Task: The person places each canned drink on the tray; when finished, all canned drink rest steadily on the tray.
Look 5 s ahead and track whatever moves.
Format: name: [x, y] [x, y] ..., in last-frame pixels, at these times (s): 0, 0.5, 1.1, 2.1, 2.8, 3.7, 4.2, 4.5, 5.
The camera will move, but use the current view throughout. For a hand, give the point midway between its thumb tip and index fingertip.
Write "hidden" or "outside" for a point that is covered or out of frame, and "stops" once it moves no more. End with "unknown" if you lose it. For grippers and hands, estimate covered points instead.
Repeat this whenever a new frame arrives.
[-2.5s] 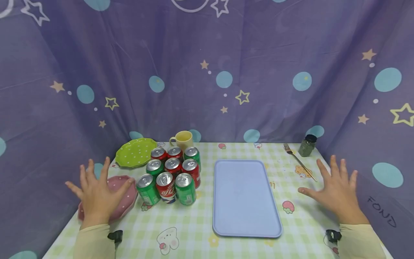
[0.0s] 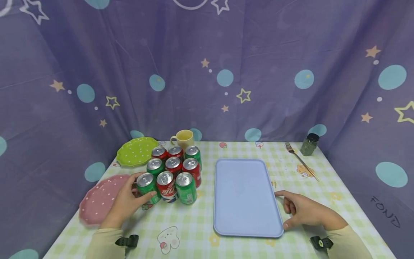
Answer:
green soda can: [148, 188] [146, 187] [133, 176] [235, 176] [254, 167] [261, 166] stops
left hand: [146, 182] [143, 182] [129, 170] [233, 171] [253, 162] [258, 159] [258, 159] [255, 159] [226, 164]

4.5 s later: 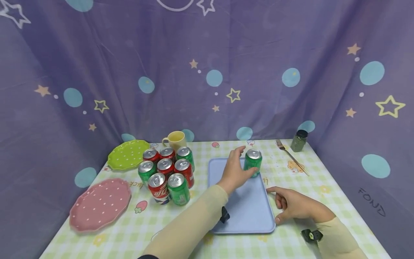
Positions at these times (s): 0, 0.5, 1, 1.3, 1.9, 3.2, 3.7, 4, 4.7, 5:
red cola can with blue band: [158, 188] [158, 188] [158, 188] [158, 188] [159, 188] [157, 188] [148, 183] [143, 179] [176, 169] [192, 168]
left hand: [246, 157] [217, 163] [160, 171] [151, 176] [156, 182] [155, 184] [144, 178] [139, 174] [172, 164] [189, 162]

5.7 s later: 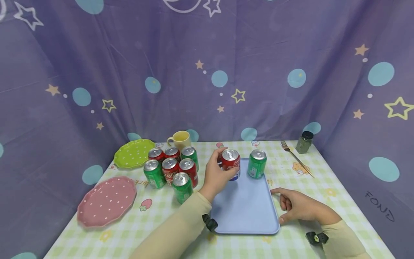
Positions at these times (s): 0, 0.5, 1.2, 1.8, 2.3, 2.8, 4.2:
red cola can with blue band: [231, 164] [237, 164] [239, 162] stops
left hand: [228, 157] [234, 158] [237, 156] [238, 156] [235, 152] [195, 157] [180, 184]

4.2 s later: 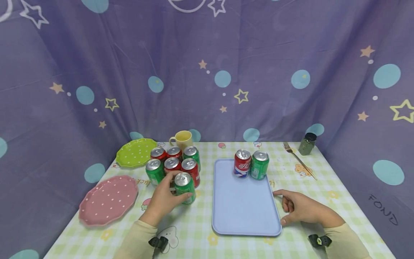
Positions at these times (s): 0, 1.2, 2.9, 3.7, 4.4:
green soda can: [185, 188] [186, 179] [226, 163] stops
left hand: [182, 184] [181, 173] [222, 157] [222, 156] [175, 157]

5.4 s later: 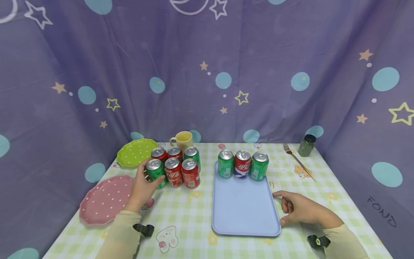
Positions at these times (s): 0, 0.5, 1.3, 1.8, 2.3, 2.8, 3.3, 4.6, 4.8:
green soda can: [157, 173] [156, 173] [156, 173] [147, 166] [172, 164] [224, 172] [249, 178] [262, 180] [262, 180]
left hand: [151, 167] [151, 167] [151, 168] [140, 162] [166, 159] [221, 167] [247, 173] [252, 171] [234, 165]

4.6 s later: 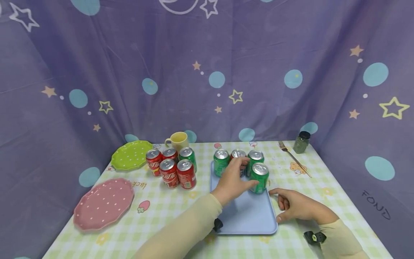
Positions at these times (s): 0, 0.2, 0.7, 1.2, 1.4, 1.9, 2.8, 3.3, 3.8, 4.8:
red cola can: [169, 173] [169, 173] [169, 173] [168, 174] [169, 174] [168, 174] [157, 164] [179, 161] [216, 171] [239, 178]
left hand: [248, 170] [229, 164] [168, 161] [164, 168] [165, 169] [165, 170] [153, 162] [176, 160] [211, 167] [235, 174]

